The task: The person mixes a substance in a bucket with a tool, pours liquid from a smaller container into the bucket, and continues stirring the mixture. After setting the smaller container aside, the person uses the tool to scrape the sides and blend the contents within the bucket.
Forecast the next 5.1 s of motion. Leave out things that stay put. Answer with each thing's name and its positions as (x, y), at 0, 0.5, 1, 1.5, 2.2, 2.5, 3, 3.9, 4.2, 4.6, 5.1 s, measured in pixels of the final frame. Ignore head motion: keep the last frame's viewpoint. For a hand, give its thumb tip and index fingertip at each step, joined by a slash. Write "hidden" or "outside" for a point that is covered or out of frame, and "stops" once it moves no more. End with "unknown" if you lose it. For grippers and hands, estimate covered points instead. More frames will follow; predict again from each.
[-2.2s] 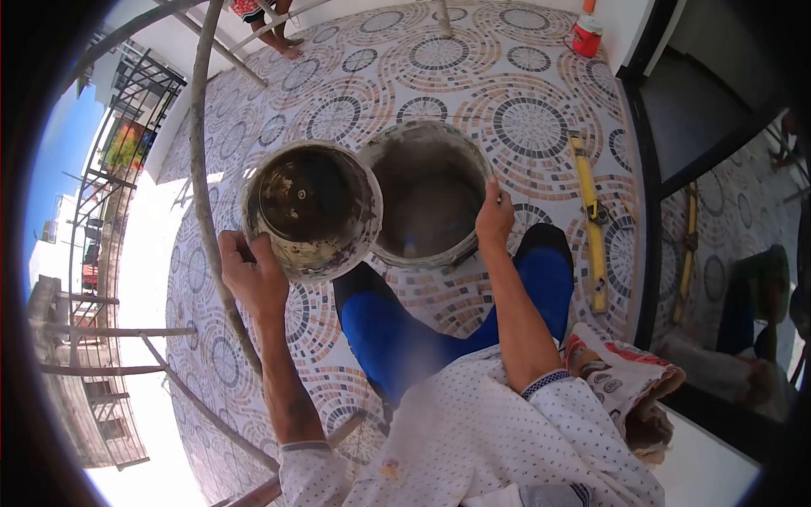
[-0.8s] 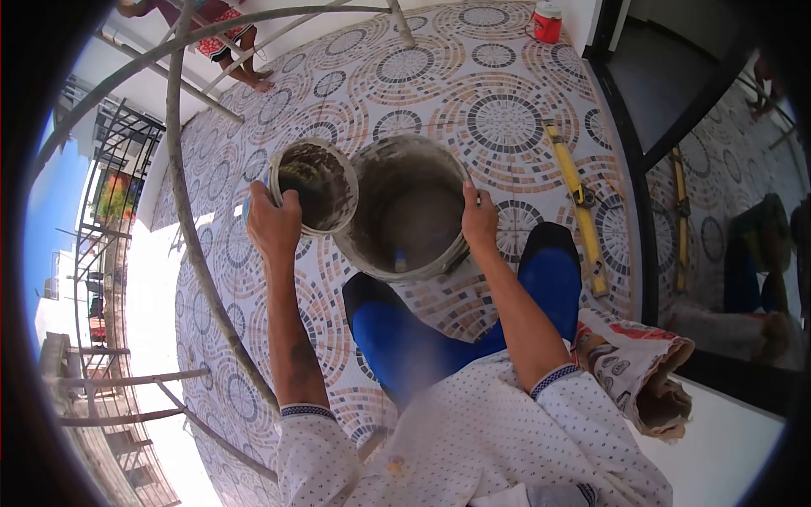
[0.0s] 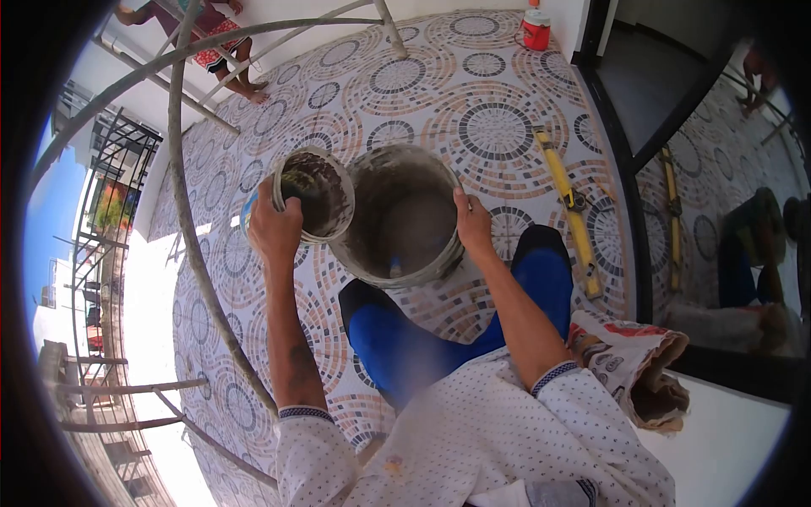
left hand: (290, 200)/(272, 177) (298, 198)/(279, 174) (302, 203)/(282, 176) (304, 207)/(286, 177) (314, 212)/(296, 181) (316, 212)/(299, 180) (319, 213)/(303, 180) (325, 215)/(311, 180) stops

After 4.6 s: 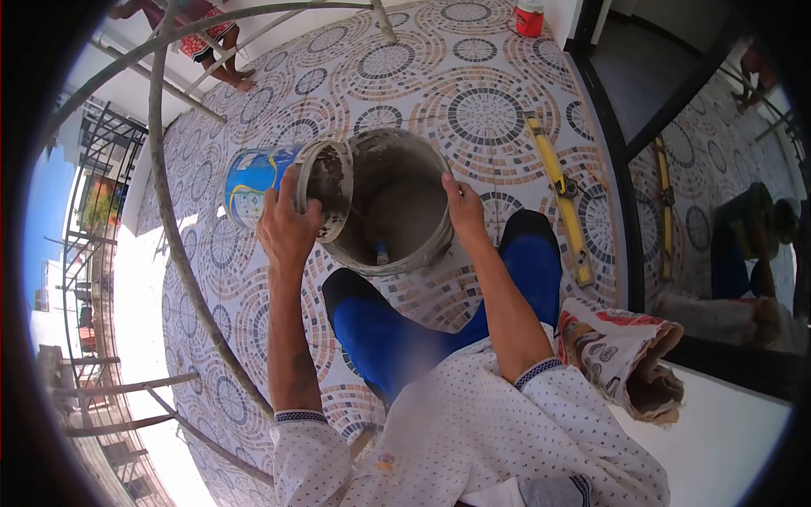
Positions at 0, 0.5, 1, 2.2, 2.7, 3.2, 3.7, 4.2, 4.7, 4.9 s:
small blue paint pail: (290, 189) (291, 190) (278, 211) (293, 301) (298, 311) (303, 321) stops
left hand: (308, 201)/(293, 165) (309, 203)/(295, 167) (251, 232)/(232, 216) (277, 320)/(276, 325) unknown

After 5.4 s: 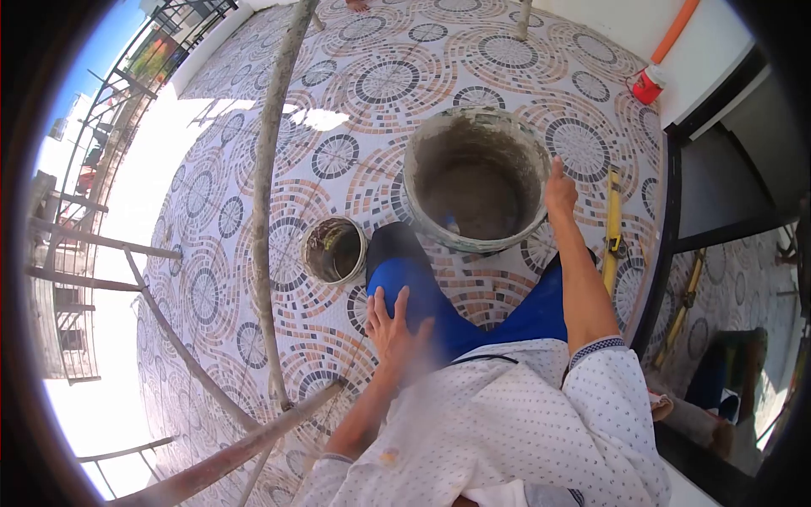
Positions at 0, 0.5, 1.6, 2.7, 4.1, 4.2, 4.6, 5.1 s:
large mortar mixing bucket: (478, 179) (479, 180) (479, 181) (477, 180) (513, 187) stops
blue-handled trowel: (452, 224) (452, 224) (452, 224) (452, 224) (486, 193) (489, 188) (486, 174) (532, 151)
left hand: (429, 322)/(406, 290) (427, 319)/(404, 289) (426, 320)/(401, 290) (411, 305)/(399, 287) (469, 209)/(459, 196) (474, 205)/(459, 198) (465, 186)/(470, 171) (511, 147)/(521, 143)
right hand: (555, 155)/(553, 180) (557, 156)/(554, 181) (557, 156)/(552, 182) (559, 155)/(551, 181) (566, 197)/(564, 217) (572, 197)/(569, 216) (575, 199)/(567, 216) (579, 201)/(569, 213)

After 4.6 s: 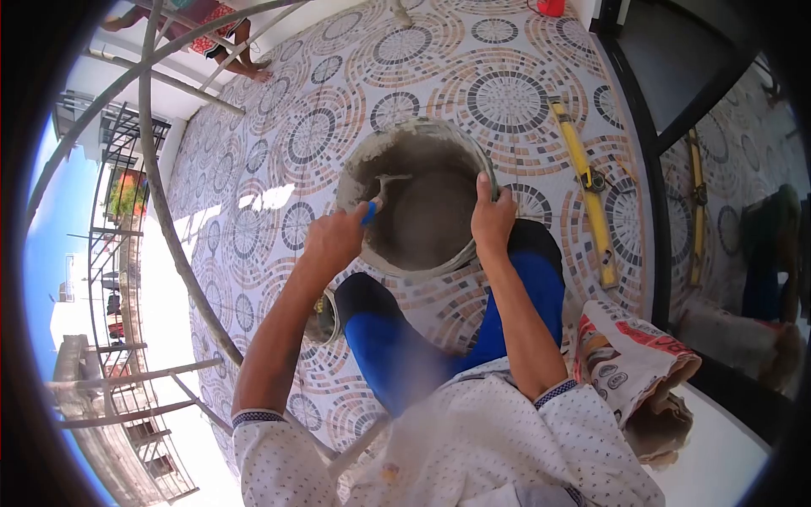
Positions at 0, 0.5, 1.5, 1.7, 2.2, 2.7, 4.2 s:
blue-handled trowel: (378, 203) (408, 154) (379, 222) (382, 223) (394, 245) (426, 198) (432, 190)
left hand: (358, 228)/(359, 210) (381, 167)/(392, 155) (368, 221)/(364, 219) (366, 227)/(363, 224) (384, 229)/(372, 240) (422, 209)/(410, 209) (406, 199)/(404, 194)
right hand: (481, 175)/(494, 190) (485, 174)/(493, 187) (487, 174)/(500, 186) (486, 174)/(500, 185) (486, 173)/(501, 185) (485, 174)/(498, 184) (500, 173)/(493, 183)

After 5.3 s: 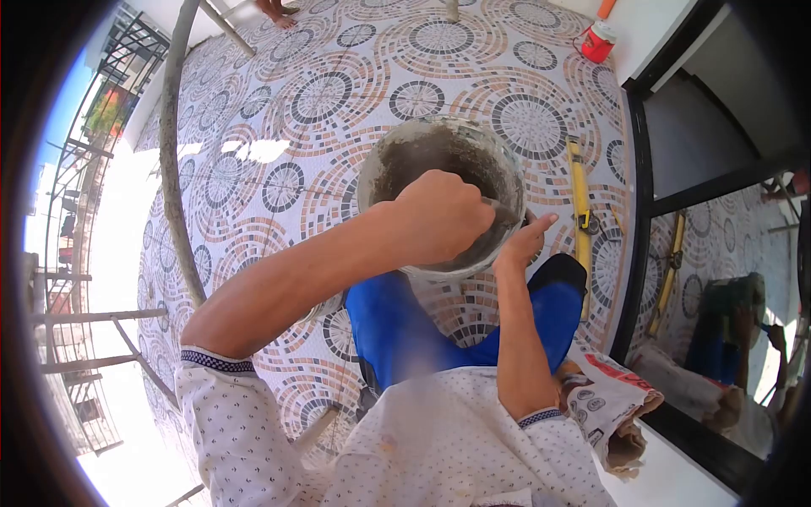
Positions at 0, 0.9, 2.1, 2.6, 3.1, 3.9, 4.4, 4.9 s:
large mortar mixing bucket: (441, 194) (441, 205) (449, 210) (416, 242) (420, 254) (404, 261) (415, 252) (416, 249)
blue-handled trowel: (497, 212) (426, 224) (418, 224) (408, 202) (384, 262) (425, 284) (443, 234) (405, 305)
left hand: (457, 227)/(461, 219) (411, 220)/(404, 210) (408, 227)/(406, 219) (374, 229)/(391, 206) (373, 282)/(369, 276) (401, 313)/(398, 310) (434, 268)/(426, 272) (361, 315)/(378, 303)
right hand: (550, 216)/(521, 208) (532, 183)/(523, 184) (512, 148)/(513, 161) (469, 182)/(477, 194) (446, 198)/(462, 207) (466, 198)/(470, 201) (491, 185)/(491, 188) (487, 180)/(484, 195)

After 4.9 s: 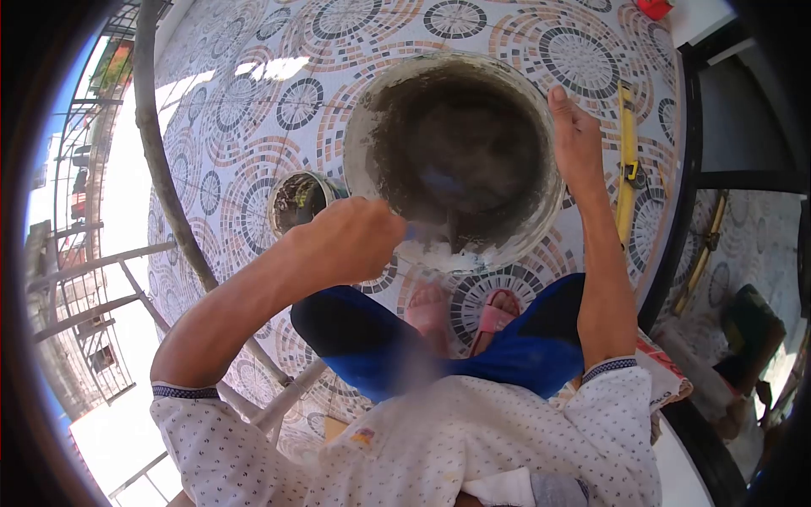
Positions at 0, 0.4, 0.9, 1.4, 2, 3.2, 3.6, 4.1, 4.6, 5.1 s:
blue-handled trowel: (435, 231) (431, 194) (410, 206) (423, 157) (491, 196) (447, 150) (489, 128) (471, 197) (427, 142) (463, 168)
left hand: (377, 240)/(400, 227) (399, 193)/(415, 190) (381, 212)/(379, 211) (400, 164)/(402, 155) (475, 213)/(464, 203) (452, 156)/(459, 159) (502, 150)/(498, 150) (460, 225)/(457, 222) (419, 161)/(415, 145) (470, 193)/(458, 190)
right hand: (554, 87)/(543, 109) (554, 90)/(544, 103) (516, 91)/(520, 104) (514, 103)/(524, 104) (540, 88)/(540, 99) (537, 87)/(542, 99) (516, 96)/(526, 93) (512, 99)/(523, 106) (515, 90)/(524, 105) (518, 96)/(530, 100)

